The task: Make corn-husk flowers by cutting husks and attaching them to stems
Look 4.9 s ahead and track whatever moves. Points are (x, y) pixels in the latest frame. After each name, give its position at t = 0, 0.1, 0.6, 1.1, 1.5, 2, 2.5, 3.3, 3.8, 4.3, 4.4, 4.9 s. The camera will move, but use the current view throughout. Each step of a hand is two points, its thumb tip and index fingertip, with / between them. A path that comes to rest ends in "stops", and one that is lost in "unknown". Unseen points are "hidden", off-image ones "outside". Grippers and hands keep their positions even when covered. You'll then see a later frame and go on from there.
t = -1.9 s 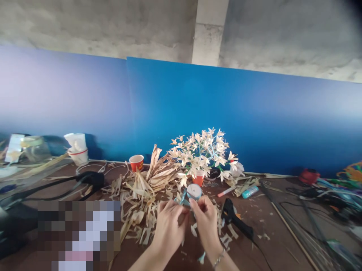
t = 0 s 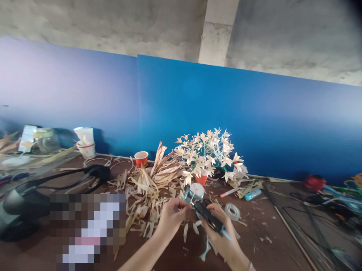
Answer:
black hot glue gun: (208, 216) (208, 216) (207, 219) (207, 219) (208, 219) (216, 217) (234, 217) (238, 219) stops
cut corn-husk petal: (196, 228) (196, 228) (196, 228) (196, 228) (196, 228) (196, 228) (196, 228) (193, 216) (193, 204) stops
left hand: (192, 206)/(190, 211) (192, 207)/(190, 212) (189, 207)/(190, 213) (188, 207)/(190, 213) (188, 207)/(190, 213) (189, 211)/(190, 216) (185, 201)/(185, 204) (186, 202)/(186, 205) (186, 205)/(187, 209) stops
right hand: (204, 217)/(203, 220) (204, 219)/(205, 221) (207, 223)/(207, 224) (208, 223)/(208, 224) (209, 223)/(208, 224) (216, 219)/(215, 220) (241, 231)/(240, 218) (196, 218)/(196, 221) (196, 203)/(197, 209) (196, 203)/(194, 204) stops

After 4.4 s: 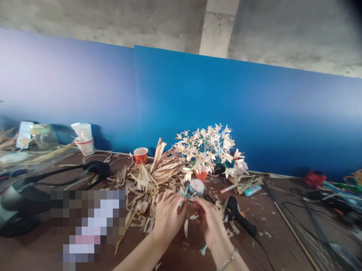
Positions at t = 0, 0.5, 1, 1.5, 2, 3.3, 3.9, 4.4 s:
left hand: (185, 201)/(186, 206) (186, 202)/(187, 207) (191, 201)/(190, 204) (194, 206)/(192, 207) (188, 203)/(192, 202) (193, 203)/(192, 202) (197, 208)/(195, 207) (194, 203)/(193, 206)
right hand: (196, 199)/(194, 201) (196, 199)/(194, 201) (201, 195)/(198, 194) (198, 195)/(196, 199) (198, 195)/(196, 199) (200, 193)/(196, 192) (196, 196)/(195, 202) (196, 199)/(193, 202)

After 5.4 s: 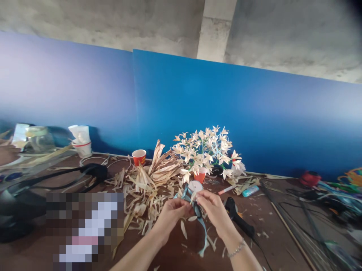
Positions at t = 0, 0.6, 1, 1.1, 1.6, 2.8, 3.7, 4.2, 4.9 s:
black hot glue gun: (236, 216) (233, 205) (202, 215) (201, 215) (201, 215) (202, 216) (203, 216) (203, 215) (226, 228)
thin stem with husk flower head: (192, 201) (189, 198) (186, 195) (185, 194) (187, 195) (188, 196) stops
left hand: (191, 203)/(191, 210) (189, 203)/(187, 209) (188, 199)/(185, 205) (188, 199)/(185, 204) (189, 200)/(185, 205) stops
right hand: (199, 194)/(196, 198) (234, 213)/(234, 206) (205, 220)/(202, 212) (203, 218)/(200, 211) (203, 219)/(200, 211) (205, 219)/(201, 211) (204, 219)/(201, 212) (205, 219)/(202, 212) (217, 225)/(216, 223)

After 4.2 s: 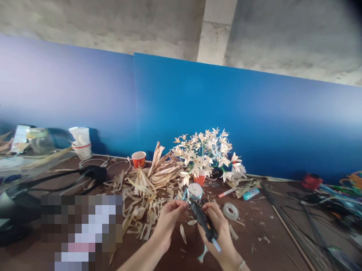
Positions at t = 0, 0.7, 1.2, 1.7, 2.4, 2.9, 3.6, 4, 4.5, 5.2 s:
black hot glue gun: (203, 220) (226, 233) (231, 219) (238, 226) stops
thin stem with husk flower head: (188, 199) (189, 200) (189, 200) (189, 202) (190, 204) (191, 205) (192, 206) (189, 205) (190, 205) (193, 206)
cut corn-husk petal: (192, 222) (192, 222) (192, 222) (192, 222) (194, 204) (195, 204) (195, 204) hidden hidden hidden
left hand: (188, 204)/(186, 209) (189, 205)/(186, 211) (189, 207)/(186, 211) (189, 207)/(187, 210) (190, 208)/(188, 213) (191, 210)/(189, 215) (192, 211)/(190, 215) (191, 214)/(189, 218) (191, 212)/(189, 216) (192, 211)/(190, 214)
right hand: (204, 223)/(201, 216) (216, 229)/(216, 228) (237, 233)/(235, 221) (200, 224)/(190, 220) (199, 205)/(199, 209) (199, 206)/(199, 209) (199, 207)/(199, 210) (221, 204)/(219, 200) (209, 202)/(208, 202) (196, 211)/(195, 204)

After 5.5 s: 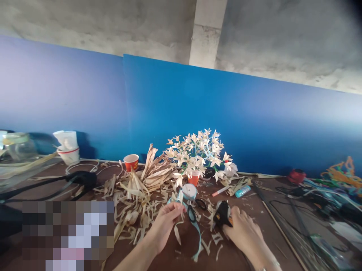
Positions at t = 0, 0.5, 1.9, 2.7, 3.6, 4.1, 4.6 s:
black hot glue gun: (223, 215) (223, 207) (214, 206) (196, 210) (195, 212) hidden hidden
right hand: (227, 222)/(228, 216) (225, 217)/(225, 209) (212, 216)/(210, 208) (193, 215)/(193, 214) (193, 216)/(190, 217) unknown

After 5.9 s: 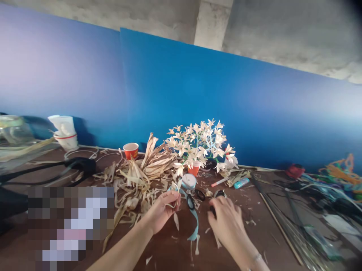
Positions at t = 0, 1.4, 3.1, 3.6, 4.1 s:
black hot glue gun: (215, 205) (223, 209) stops
thin stem with husk flower head: (179, 189) (181, 192) (184, 197) (182, 193) (185, 195)
cut corn-husk petal: (176, 221) (184, 198) (186, 194) hidden hidden
left hand: (178, 195)/(177, 200) (181, 197)/(180, 201) (185, 203)/(182, 205) (183, 199)/(182, 202) (184, 199)/(184, 205)
right hand: (213, 213)/(211, 209) (185, 200)/(189, 204) (190, 196)/(189, 199) (190, 197)/(189, 195) (186, 198)/(187, 201)

